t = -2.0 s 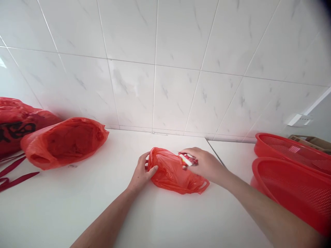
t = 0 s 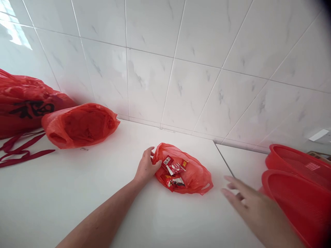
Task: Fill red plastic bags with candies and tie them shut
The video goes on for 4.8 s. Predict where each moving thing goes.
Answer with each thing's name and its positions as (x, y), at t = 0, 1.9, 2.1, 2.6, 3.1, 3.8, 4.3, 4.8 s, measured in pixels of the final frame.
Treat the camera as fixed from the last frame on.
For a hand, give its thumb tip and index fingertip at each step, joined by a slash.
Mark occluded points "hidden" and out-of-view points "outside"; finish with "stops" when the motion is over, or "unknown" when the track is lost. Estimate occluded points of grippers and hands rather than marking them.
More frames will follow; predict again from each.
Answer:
red plastic bag: (182, 171) (185, 167) (179, 160) (169, 160) (176, 168) (174, 179) stops
left hand: (161, 160)/(155, 149) (178, 164)/(177, 156) (164, 148)/(167, 147) (156, 147)/(159, 147) (158, 147)/(164, 148) (178, 160)/(179, 155) (172, 153)/(174, 154) (172, 156)/(175, 156)
right hand: (220, 188)/(220, 183) (201, 167)/(196, 154) (205, 143)/(198, 143) (185, 153)/(181, 147) (201, 144)/(203, 154) (178, 150)/(175, 153) (183, 151)/(173, 154) (176, 159)/(174, 158)

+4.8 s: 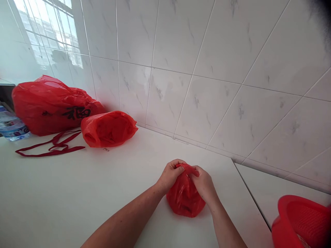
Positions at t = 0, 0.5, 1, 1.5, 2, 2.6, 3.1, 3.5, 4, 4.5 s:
red plastic bag: (185, 193) (185, 191) (184, 191) (186, 185) (184, 169) (185, 173) (184, 176) (186, 185) stops
left hand: (185, 169)/(187, 169) (178, 165)/(178, 163) (179, 166)/(178, 166) (174, 162)/(174, 166) (166, 156)/(165, 161) (177, 162)/(179, 163) (174, 158)/(175, 164) (189, 173)/(193, 173) (186, 173)/(186, 176) (185, 174)/(190, 175)
right hand: (188, 172)/(186, 170) (200, 166)/(195, 164) (197, 168)/(195, 165) (203, 170)/(204, 165) (214, 171)/(216, 167) (205, 168)/(201, 166) (196, 166)/(184, 171) (186, 171)/(180, 170) (191, 171)/(191, 176) (189, 174)/(190, 176)

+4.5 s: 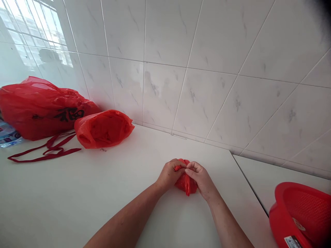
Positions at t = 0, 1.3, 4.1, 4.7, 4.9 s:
small crumpled red plastic bag: hidden hidden hidden (143, 141) (154, 142)
left hand: (183, 169)/(189, 170) (186, 180)/(189, 187) unknown
right hand: (187, 169)/(188, 171) (192, 168)/(193, 165) (196, 169)/(194, 169) (196, 169)/(194, 169) unknown

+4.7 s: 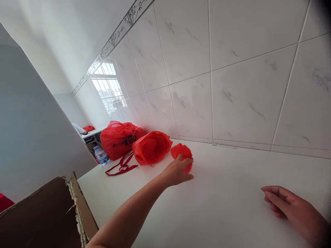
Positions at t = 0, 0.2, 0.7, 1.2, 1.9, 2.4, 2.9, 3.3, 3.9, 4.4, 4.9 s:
small crumpled red plastic bag: (182, 156) (192, 156) stops
red plastic bag: hidden hidden (155, 145) (203, 160) (241, 183) (251, 182) (256, 197) (261, 190) (265, 202) (268, 191) (244, 182)
left hand: (191, 174)/(192, 162) (177, 155)/(177, 150) (156, 144)/(153, 142) (191, 152)/(189, 155) (212, 171)/(211, 175) (250, 197)/(235, 172) (217, 172)/(216, 173) (217, 173)/(213, 172) (237, 195)/(241, 191) (246, 200)/(250, 182) (240, 186)/(240, 183)

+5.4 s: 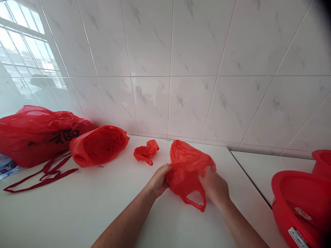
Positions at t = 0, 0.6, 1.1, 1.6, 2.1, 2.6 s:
red plastic bag: (188, 171) (193, 169) (184, 179) (185, 169) (181, 175) (172, 174)
left hand: (173, 166)/(174, 169) (188, 178)/(175, 156) (158, 170)/(166, 162) (174, 170)/(181, 164) (174, 177)/(177, 180) (191, 191)/(195, 194)
right hand: (200, 172)/(205, 174) (190, 177)/(191, 159) (194, 181)/(203, 190) (197, 177)/(193, 178) (194, 184)/(190, 185) (211, 160)/(210, 161)

